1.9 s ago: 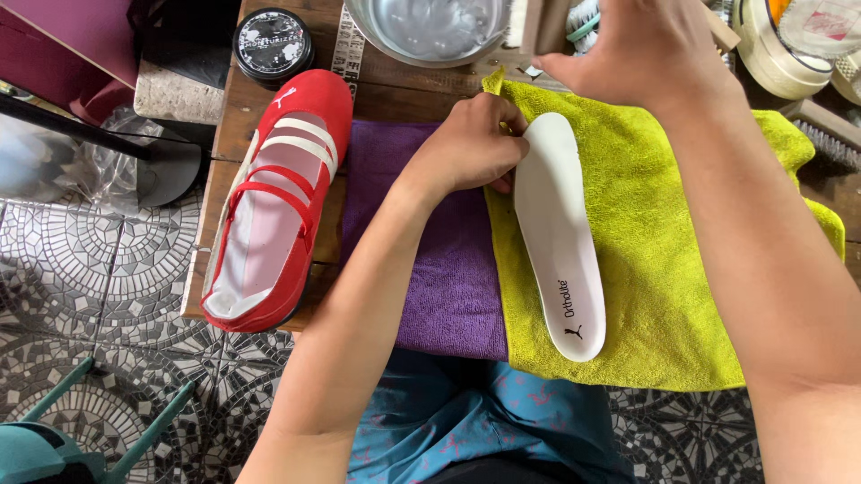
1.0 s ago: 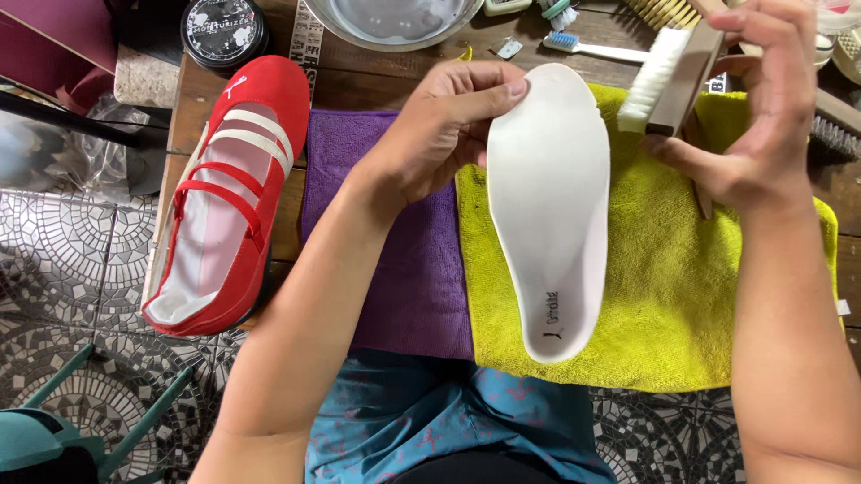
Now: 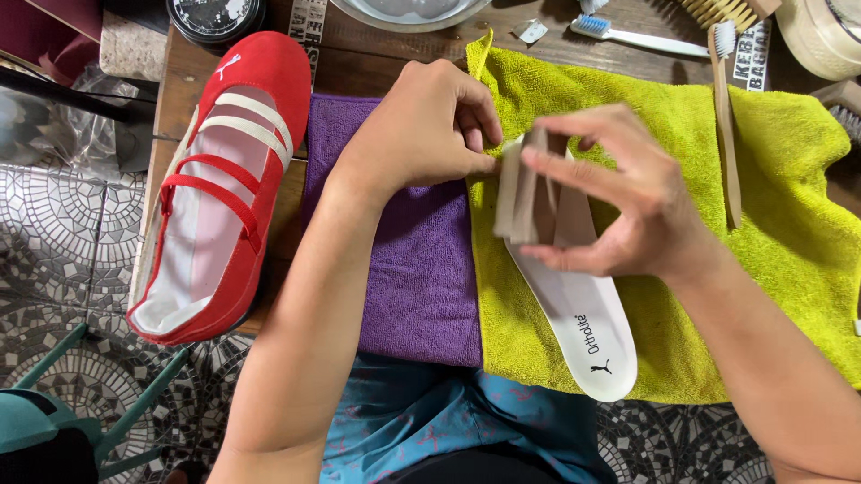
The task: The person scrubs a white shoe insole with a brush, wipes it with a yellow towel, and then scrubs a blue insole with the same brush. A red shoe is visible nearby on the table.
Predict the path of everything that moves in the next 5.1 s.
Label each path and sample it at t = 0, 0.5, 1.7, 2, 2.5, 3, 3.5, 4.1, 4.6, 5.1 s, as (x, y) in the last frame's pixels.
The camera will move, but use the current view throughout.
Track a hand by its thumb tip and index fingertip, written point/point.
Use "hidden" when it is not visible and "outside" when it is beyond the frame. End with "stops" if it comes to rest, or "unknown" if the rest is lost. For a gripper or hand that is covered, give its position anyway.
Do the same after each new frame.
wooden scrub brush with white bristles: (527, 186) (531, 167) (532, 190) (532, 207) (534, 169) (532, 221) (537, 167) (536, 161) (528, 208) (541, 150)
right hand: (518, 239)/(527, 151) (521, 220)/(527, 147) (520, 239)/(528, 176) (525, 260)/(523, 189) (521, 237)/(524, 171) (530, 279)/(512, 202) (526, 237)/(524, 163) (521, 229)/(519, 160) (524, 256)/(517, 186) (525, 216)/(531, 149)

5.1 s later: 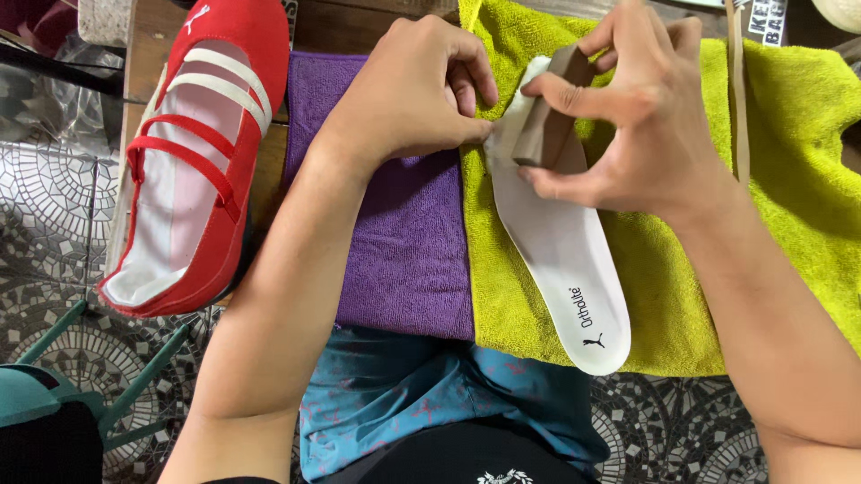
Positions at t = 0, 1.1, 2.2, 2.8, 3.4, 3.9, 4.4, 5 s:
wooden scrub brush with white bristles: (537, 110) (523, 177) (524, 166) (525, 191) (538, 118) (528, 158) (530, 123) (528, 156)
right hand: (520, 183)/(526, 109) (518, 232)/(507, 155) (516, 225)/(507, 150) (516, 242)/(503, 168) (522, 175)/(524, 106) (517, 209)/(510, 141) (518, 183)/(522, 107) (518, 216)/(514, 142)

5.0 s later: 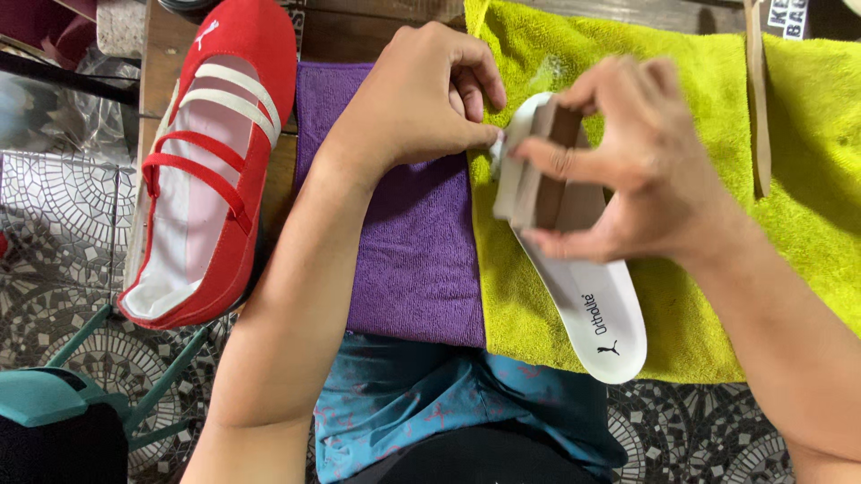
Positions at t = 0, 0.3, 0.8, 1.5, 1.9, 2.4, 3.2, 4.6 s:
wooden scrub brush with white bristles: (535, 164) (549, 126) (535, 185) (549, 176) (535, 184) (583, 79) (580, 89) (574, 109)
left hand: (492, 138)/(498, 119) (492, 138)/(498, 118) (490, 138)/(499, 119) (495, 141)/(497, 120) (492, 138)/(499, 121) (491, 136)/(500, 103) (464, 127)/(524, 51) (518, 208)/(549, 108)
right hand: (527, 224)/(521, 151) (537, 195)/(541, 117) (529, 245)/(514, 158) (536, 223)/(531, 149) (527, 237)/(507, 158) (554, 148)/(576, 63) (556, 147)/(576, 61) (570, 160)/(578, 62)

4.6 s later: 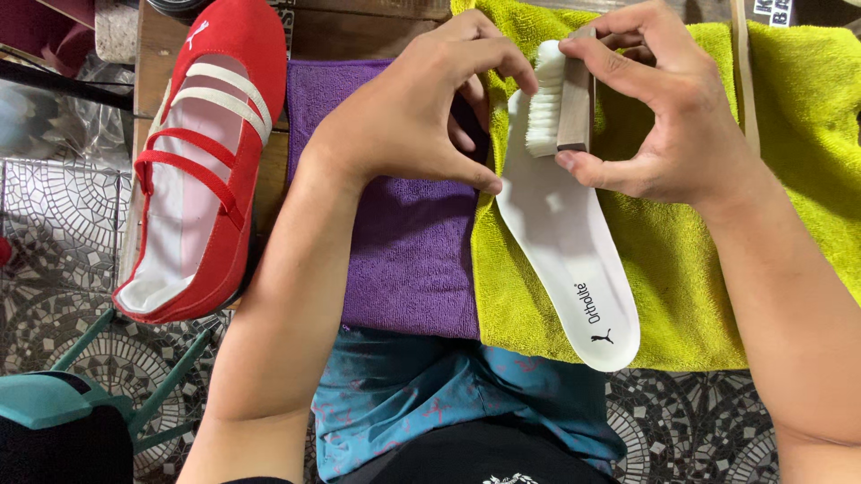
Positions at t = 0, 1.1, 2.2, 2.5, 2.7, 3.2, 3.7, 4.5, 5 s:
wooden scrub brush with white bristles: (560, 97) (558, 94) (514, 130) (524, 125) (539, 91) (520, 167) (519, 99) (522, 144) (522, 113)
left hand: (506, 197)/(533, 95) (474, 159)/(511, 97) (469, 160)/(480, 122) (469, 137)/(487, 121) (469, 120)/(490, 116) (469, 122)/(499, 100) (487, 93)/(477, 48) (485, 44)/(467, 45) (502, 21)/(486, 29)
right hand: (558, 148)/(562, 50) (558, 150)/(563, 49) (509, 204)/(516, 108) (514, 209)/(518, 109) (520, 179)/(530, 79) (514, 219)/(506, 131) (523, 178)/(531, 78) (528, 210)/(520, 112) (526, 177)/(532, 80)

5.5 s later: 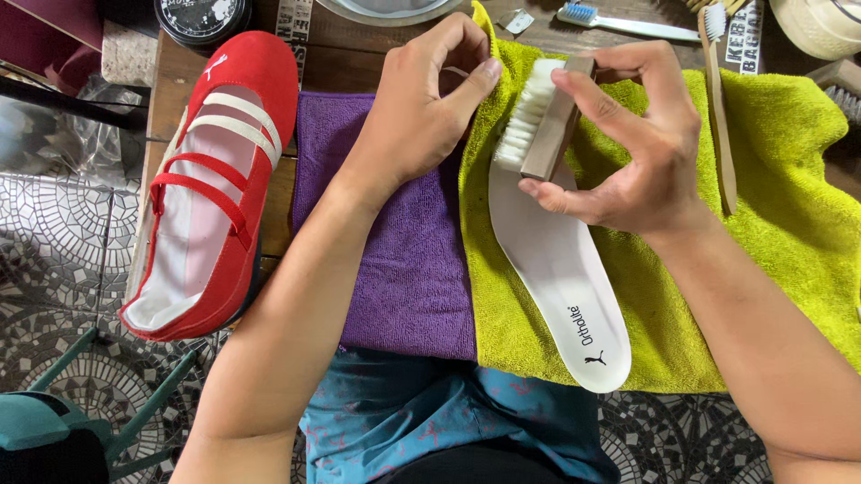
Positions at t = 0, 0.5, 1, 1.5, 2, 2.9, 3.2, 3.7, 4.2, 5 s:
white shoe insole: (556, 255) (556, 255) (556, 255) (556, 255) (556, 255) (566, 237) (585, 177) (571, 185) (593, 180) (603, 176)
wooden scrub brush with white bristles: (542, 117) (529, 110) (533, 126) (528, 154) (639, 87) (674, 100) stops
yellow towel: (659, 226) (660, 226) (657, 224) (658, 225) (660, 231) (662, 226) (667, 228) (675, 230) stops
left hand: (497, 61)/(481, 76) (497, 91)/(490, 64) (494, 108)/(505, 100) (486, 111)/(504, 98) (492, 99)/(520, 42) (487, 138)/(522, 90) (519, 181)/(531, 65) (513, 150)/(542, 37) (524, 146)/(529, 30) (534, 185)/(532, 37)
right hand: (519, 175)/(557, 76) (524, 161)/(533, 82) (501, 181)/(531, 84) (502, 211)/(522, 129) (583, 125)/(633, 54) (549, 226)/(571, 212) (572, 162)/(604, 114) (536, 194)/(571, 122) (557, 196)/(570, 105) (578, 187)/(588, 126)

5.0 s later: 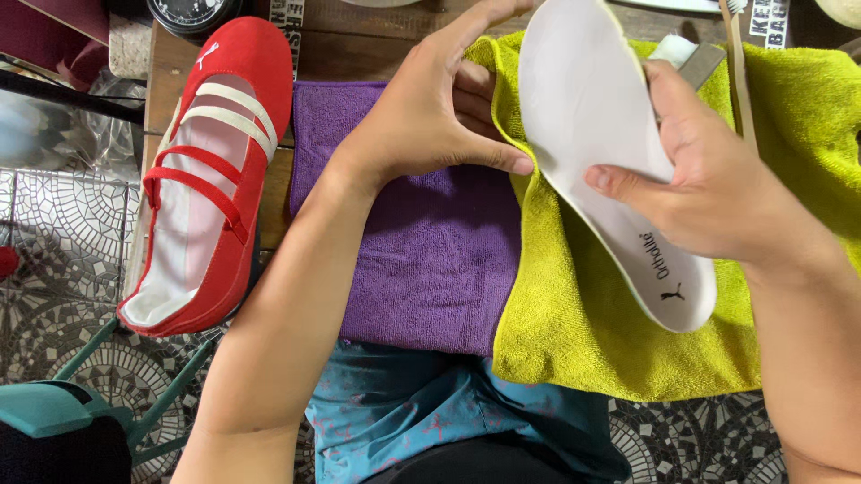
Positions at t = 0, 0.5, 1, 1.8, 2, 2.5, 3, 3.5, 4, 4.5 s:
white shoe insole: (611, 161) (617, 137) (599, 166) (592, 173) (595, 187) (602, 190) (606, 194) (607, 199) (602, 194) (598, 195)
yellow towel: (686, 223) (678, 216) (682, 215) (679, 218) (675, 218) (680, 219) (677, 216) (682, 224) (675, 218) (671, 215)
left hand: (538, 171)/(535, 11) (489, 138)/(532, 13) (528, 142)/(524, 1) (537, 108)/outside (547, 144)/(513, 3) (531, 115)/(529, 5) (545, 136)/(514, 38) (533, 114)/outside (484, 116)/outside (449, 107)/(504, 8)
right hand: (585, 173)/(597, 107) (599, 150)/(619, 84) (586, 172)/(591, 101) (576, 181)/(569, 122) (577, 195)/(567, 134) (580, 194)/(584, 163) (585, 200)/(596, 170) (589, 199)/(586, 156) (587, 198)/(598, 172) (584, 196)/(607, 175)

